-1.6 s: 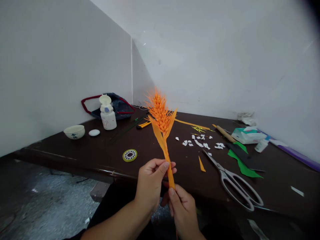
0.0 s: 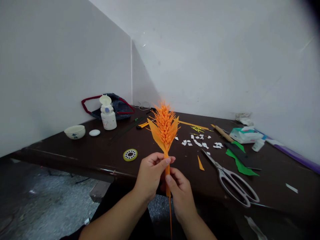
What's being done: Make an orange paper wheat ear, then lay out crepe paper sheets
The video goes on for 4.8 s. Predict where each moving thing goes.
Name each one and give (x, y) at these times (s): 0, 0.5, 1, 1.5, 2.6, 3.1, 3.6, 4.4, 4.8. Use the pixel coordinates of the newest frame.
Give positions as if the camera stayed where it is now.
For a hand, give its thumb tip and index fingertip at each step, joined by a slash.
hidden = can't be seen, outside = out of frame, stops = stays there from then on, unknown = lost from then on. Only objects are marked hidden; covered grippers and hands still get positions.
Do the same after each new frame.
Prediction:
orange paper wheat ear: (166, 150) (171, 155) (161, 148) (158, 145) (160, 146) (164, 148) (166, 149) stops
left hand: (169, 159)/(169, 161) (173, 166)/(175, 164) (165, 158)/(168, 159) (162, 156)/(163, 155) (167, 157)/(170, 160) (170, 160)/(174, 164) (171, 159)/(176, 163) (167, 156)/(169, 152) (167, 158)/(167, 157)
right hand: (166, 175)/(163, 173) (168, 172)/(165, 181) (173, 181)/(164, 183) (170, 189)/(161, 199) (170, 186)/(171, 178) (173, 176)/(173, 181) (172, 174)/(171, 178) (174, 175)/(173, 178) (174, 176)/(172, 180)

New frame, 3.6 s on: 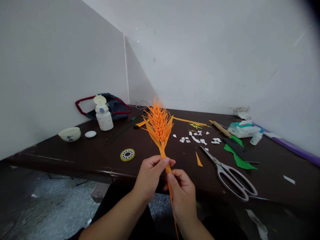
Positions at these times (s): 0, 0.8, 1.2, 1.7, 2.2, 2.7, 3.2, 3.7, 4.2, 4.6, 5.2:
orange paper wheat ear: (162, 148) (164, 148) (163, 149) (161, 149) (160, 150) (163, 152) (164, 153) (163, 152) (168, 151) (169, 152) (157, 143)
left hand: (168, 158)/(173, 162) (163, 155)/(165, 151) (163, 157)/(164, 156) (165, 156)/(164, 159) (163, 156)/(162, 161) (166, 159)/(166, 163) (167, 161)/(167, 163) (166, 160)/(166, 162) (165, 158)/(167, 155) (173, 167)/(172, 165) (161, 157)/(164, 160)
right hand: (169, 173)/(168, 177) (171, 174)/(170, 177) (171, 175)/(170, 179) (173, 175)/(171, 178) (175, 172)/(174, 177) (168, 172)/(169, 181) (163, 182)/(165, 181) (169, 177)/(166, 183) (171, 171)/(168, 175) (172, 173)/(170, 179) (169, 181)/(163, 190)

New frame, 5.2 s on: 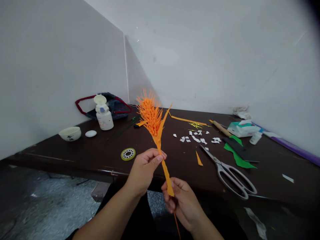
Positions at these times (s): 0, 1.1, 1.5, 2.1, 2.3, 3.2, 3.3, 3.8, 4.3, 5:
orange paper wheat ear: (158, 142) (151, 138) (156, 137) (154, 133) (152, 133) (150, 130) (151, 131) (151, 130) (155, 133) (157, 133)
left hand: (163, 156)/(165, 159) (158, 153)/(160, 155) (160, 156)/(163, 158) (159, 156)/(162, 159) (161, 158)/(163, 161) (157, 158)/(161, 161) (158, 158)/(161, 163) (158, 159)/(160, 165) stops
right hand: (170, 180)/(164, 189) (167, 183)/(162, 193) (163, 186)/(168, 194) (164, 185)/(166, 193) (165, 184)/(169, 191) (163, 188)/(161, 195) (162, 188)/(163, 196) (163, 189)/(159, 197) (160, 192)/(164, 201) (160, 201)/(162, 207)

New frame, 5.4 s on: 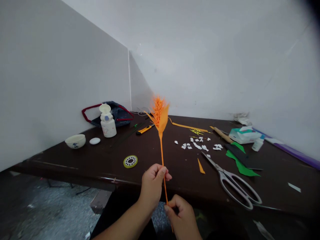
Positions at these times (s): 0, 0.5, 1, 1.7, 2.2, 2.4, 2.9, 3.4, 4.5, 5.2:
orange paper wheat ear: (161, 140) (159, 140) (171, 141) (179, 144) (173, 141) (171, 141) (175, 147) (170, 143) (175, 143) (158, 113)
left hand: (165, 167)/(167, 173) (164, 165)/(166, 172) (172, 170)/(173, 178) (180, 174)/(182, 184) (175, 171)/(177, 180) (172, 171)/(174, 181) (174, 177)/(174, 185) (171, 177)/(169, 185) (170, 171)/(171, 179) (158, 127)/(158, 131)
right hand: (168, 206)/(170, 213) (166, 209)/(166, 217) (171, 210)/(174, 217) (174, 214)/(176, 226) (171, 207)/(173, 219) (177, 195)/(171, 194) (169, 166)/(170, 171) (165, 164)/(167, 170) (166, 161)/(168, 167) (190, 129)/(190, 127)

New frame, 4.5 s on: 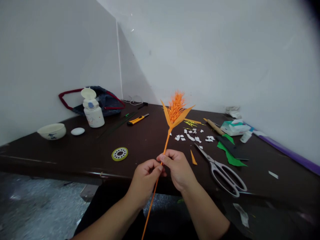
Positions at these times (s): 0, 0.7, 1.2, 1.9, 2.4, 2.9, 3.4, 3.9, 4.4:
orange paper wheat ear: (169, 135) (151, 102) (143, 100) (149, 103) (150, 103) (155, 102) (166, 105) (148, 141) (137, 147)
long orange crepe paper strip: (189, 120) (189, 120) (167, 104) (169, 106) (167, 91) (159, 67) hidden hidden (135, 159)
left hand: (163, 166)/(164, 174) (150, 118)/(151, 122) (144, 117)/(145, 122) (148, 120)/(149, 125) (147, 119)/(149, 125) (155, 123)/(156, 127) (163, 146)/(165, 153) (130, 173)/(133, 182) (127, 177)/(128, 184)
right hand: (158, 156)/(161, 162) (184, 120)/(184, 119) (175, 117)/(175, 115) (178, 119)/(179, 117) (179, 106)/(179, 107) (185, 107)/(180, 101) (185, 109)/(178, 108) (178, 126)/(173, 127) (215, 153)/(211, 151)

